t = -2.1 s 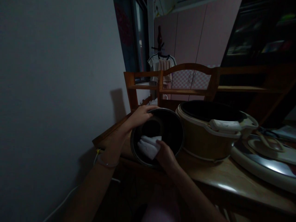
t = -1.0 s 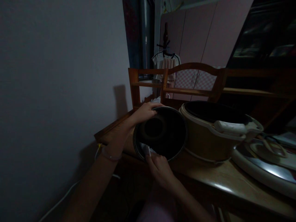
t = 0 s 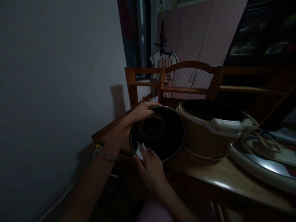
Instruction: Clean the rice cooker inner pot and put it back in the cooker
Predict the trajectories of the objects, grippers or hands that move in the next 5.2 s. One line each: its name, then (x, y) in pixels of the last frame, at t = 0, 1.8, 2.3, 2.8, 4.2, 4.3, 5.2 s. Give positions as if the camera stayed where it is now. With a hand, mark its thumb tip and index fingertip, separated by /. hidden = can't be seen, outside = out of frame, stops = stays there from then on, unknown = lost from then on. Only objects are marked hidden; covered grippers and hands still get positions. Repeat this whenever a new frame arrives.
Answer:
black inner pot: (158, 134) (144, 134) (146, 134) hidden (147, 131) (148, 131) (152, 138)
white wipe: (140, 151) (138, 152) (138, 151) hidden (141, 150) (145, 150) (150, 158)
right hand: (136, 157)/(140, 145) (144, 157)/(142, 155) (144, 156)/(142, 154) unknown

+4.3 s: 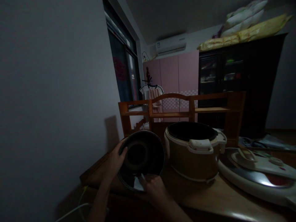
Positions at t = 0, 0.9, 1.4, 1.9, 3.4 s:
black inner pot: (141, 160) (145, 167) (142, 161) (141, 160) (141, 153)
white wipe: (139, 183) (145, 192) (144, 187) (141, 184) (143, 173)
left hand: (128, 146)/(128, 138) (131, 156)/(133, 144) (130, 148)/(130, 139) (132, 142)/(132, 136) (129, 140)/(132, 132)
right hand: (137, 195)/(140, 180) (148, 204)/(145, 182) (146, 198)/(144, 180) (144, 193)/(141, 177) (137, 183)/(145, 174)

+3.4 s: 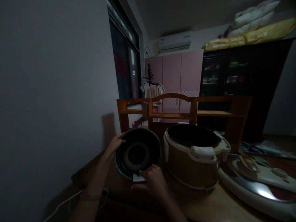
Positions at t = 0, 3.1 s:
left hand: (126, 141)/(129, 132) (131, 181)/(129, 169)
right hand: (132, 189)/(140, 178) (145, 178)/(139, 181)

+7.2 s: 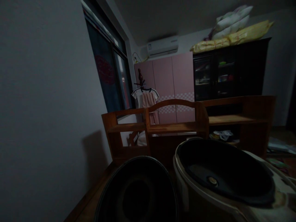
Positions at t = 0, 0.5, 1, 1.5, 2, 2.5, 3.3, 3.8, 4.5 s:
black inner pot: hidden (141, 220) outside outside outside outside outside outside outside

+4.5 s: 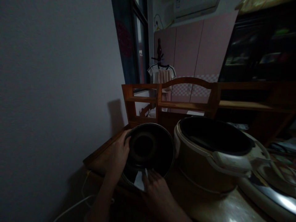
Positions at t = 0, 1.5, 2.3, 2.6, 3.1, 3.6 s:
white wipe: (140, 180) (163, 162) (162, 166) (163, 171) (165, 173) (167, 137)
right hand: (143, 190)/(143, 172) (170, 163)/(161, 155) (169, 168)/(164, 160) (169, 173)/(165, 163) (160, 185)/(167, 165) (169, 155)/(159, 140)

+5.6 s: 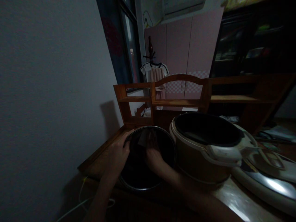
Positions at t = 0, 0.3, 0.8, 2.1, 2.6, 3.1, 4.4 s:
black inner pot: (148, 158) (148, 159) (147, 159) (141, 152) (141, 152) (145, 155) (142, 153)
white wipe: (144, 138) (139, 137) (136, 146) hidden (129, 148) (130, 142) (145, 151)
left hand: (131, 139)/(135, 131) (130, 140)/(134, 131) (130, 140)/(133, 130) (123, 137)/(123, 134) (123, 136)/(123, 133) (124, 138)/(126, 134) (122, 137)/(122, 134)
right hand: (147, 153)/(143, 139) (139, 150)/(139, 136) (129, 161)/(126, 149) unknown

